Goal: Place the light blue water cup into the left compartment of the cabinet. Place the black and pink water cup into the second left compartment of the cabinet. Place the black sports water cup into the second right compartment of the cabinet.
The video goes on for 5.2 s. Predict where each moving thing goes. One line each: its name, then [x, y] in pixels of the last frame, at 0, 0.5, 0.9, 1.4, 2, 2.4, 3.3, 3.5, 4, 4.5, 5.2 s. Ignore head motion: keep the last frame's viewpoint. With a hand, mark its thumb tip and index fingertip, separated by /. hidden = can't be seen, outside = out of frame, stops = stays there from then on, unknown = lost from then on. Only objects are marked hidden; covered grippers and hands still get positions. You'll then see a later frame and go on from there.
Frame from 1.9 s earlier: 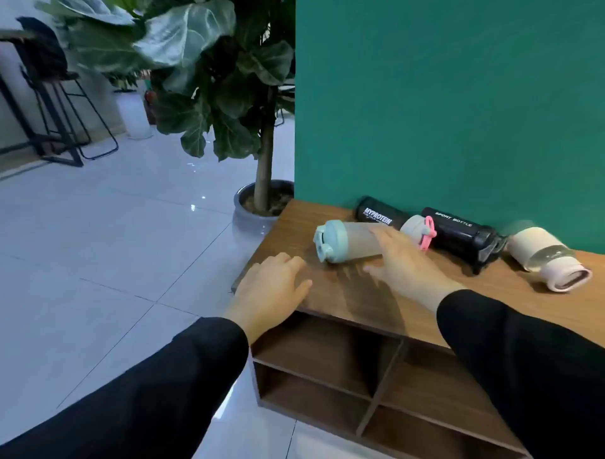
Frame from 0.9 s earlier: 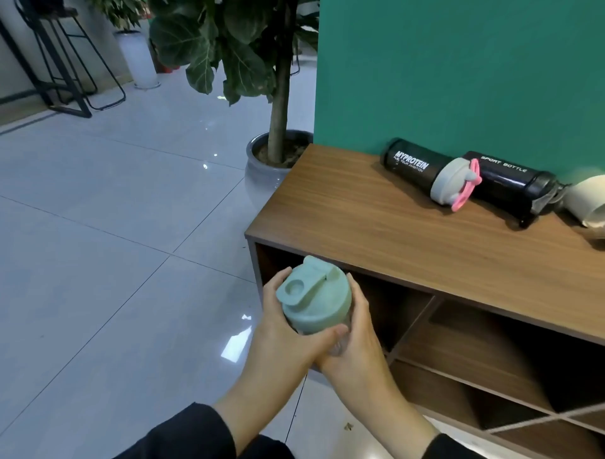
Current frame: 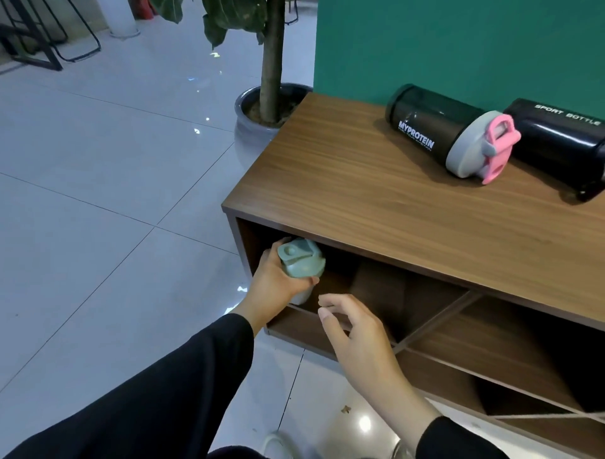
black shaker cup with grey and pink lid: [450, 132] [450, 132] [432, 128] [431, 129] [426, 161] [391, 325] [367, 286] [370, 284] [374, 285] [386, 288] [386, 288]
left hand: [323, 283]/[294, 244] [309, 284]/[291, 249] [314, 282]/[289, 246] [306, 271]/[277, 245] [263, 200]/[298, 225] [335, 309]/[353, 329] [340, 314]/[340, 277] [357, 312]/[352, 272] [370, 305]/[354, 267] [387, 329]/[403, 342] [392, 319]/[398, 325]
right hand: [322, 311]/[316, 297] [351, 236]/[342, 230] [422, 152]/[478, 104] [431, 156]/[482, 108] [495, 238]/[548, 108] outside [353, 296]/[384, 280] [365, 288]/[380, 288] [360, 288]/[385, 277] [494, 352]/[481, 374] outside

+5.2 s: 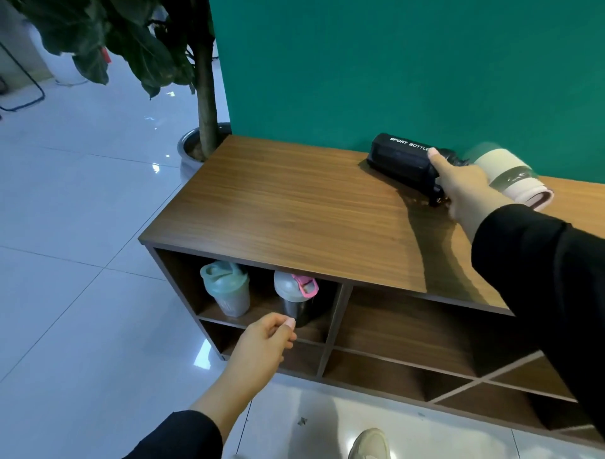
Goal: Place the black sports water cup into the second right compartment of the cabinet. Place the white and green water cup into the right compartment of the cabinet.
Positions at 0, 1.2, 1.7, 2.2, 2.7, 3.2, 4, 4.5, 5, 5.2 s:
black sports bottle: [413, 165] [382, 239] [375, 361] [396, 347] [376, 317] stops
clear bottle with pale green sleeve and white lid: [509, 176] [509, 176] [509, 176] [509, 176] [509, 176] [509, 176] [509, 176] [498, 174] [446, 193] [377, 275]
left hand: [289, 318]/[297, 323] [271, 298]/[300, 299] [337, 337]/[348, 362] [327, 341]/[317, 347] [303, 327]/[305, 332] [306, 326]/[308, 331] [305, 321]/[304, 327] [312, 318]/[314, 322] [306, 319]/[318, 325] [279, 314]/[309, 322]
right hand: [430, 139]/[453, 172] [399, 259]/[455, 182] [379, 412]/[444, 334] [384, 359]/[416, 326] [365, 317]/[397, 291] [377, 330]/[414, 299] [501, 215]/[546, 200] [497, 192]/[534, 184] [471, 231]/[515, 200] [409, 331]/[448, 273]

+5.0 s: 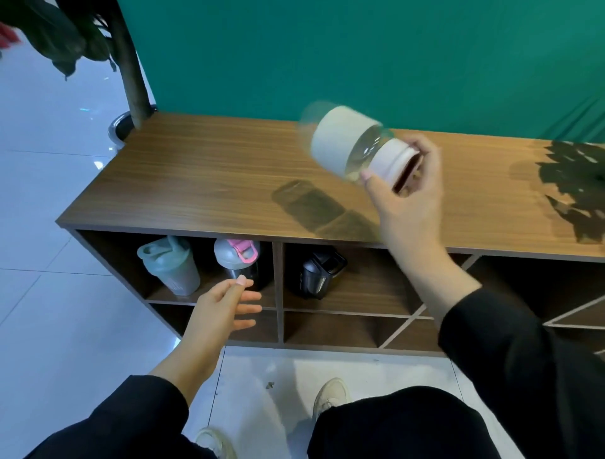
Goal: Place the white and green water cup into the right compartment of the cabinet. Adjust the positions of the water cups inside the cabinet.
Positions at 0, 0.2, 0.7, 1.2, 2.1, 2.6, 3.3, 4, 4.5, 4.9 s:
clear bottle with pale green sleeve and white lid: [357, 148] [293, 228] [318, 317] [390, 287] [380, 275] [380, 276] [380, 277] [390, 278] stops
left hand: [240, 279]/[254, 283] [207, 274]/[242, 280] [276, 294]/[303, 304] [311, 312]/[309, 317] [340, 309]/[339, 304] [379, 300]/[356, 276] [380, 302]/[368, 269] [331, 310]/[328, 298] [316, 289]/[297, 268] [311, 296]/[301, 270]
right hand: [366, 174]/[401, 143] [308, 262]/[336, 208] [321, 324]/[365, 292] [380, 282]/[410, 257] [366, 271]/[396, 252] [419, 253]/[407, 266] [413, 268]/[395, 278] [369, 304]/[358, 306] [349, 261]/[338, 267] [350, 265]/[345, 270]

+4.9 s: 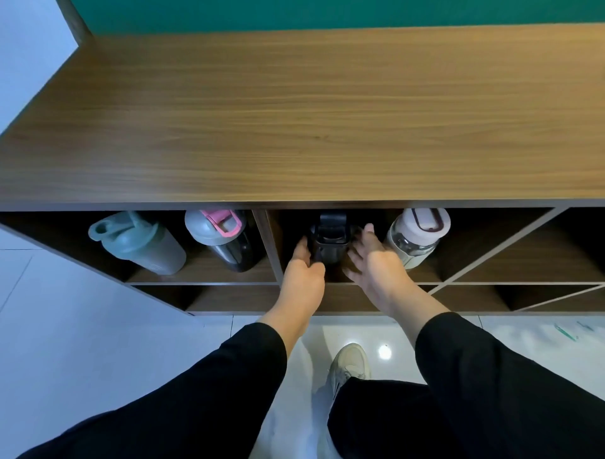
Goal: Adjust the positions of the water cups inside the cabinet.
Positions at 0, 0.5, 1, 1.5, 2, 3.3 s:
black shaker cup with grey and pink lid: [222, 238] [222, 238] [222, 238] [226, 234] [231, 234] [236, 230]
left hand: [317, 271]/[303, 238] [292, 293]/[300, 283] [197, 279]/[198, 259] [216, 272]/[210, 231] [217, 275]/[212, 235] [137, 271]/[135, 236]
right hand: [365, 228]/[359, 232] [346, 285]/[348, 305] [236, 265]/[255, 239] [236, 269]/[256, 236] [243, 268]/[262, 236] [162, 256]/[175, 228]

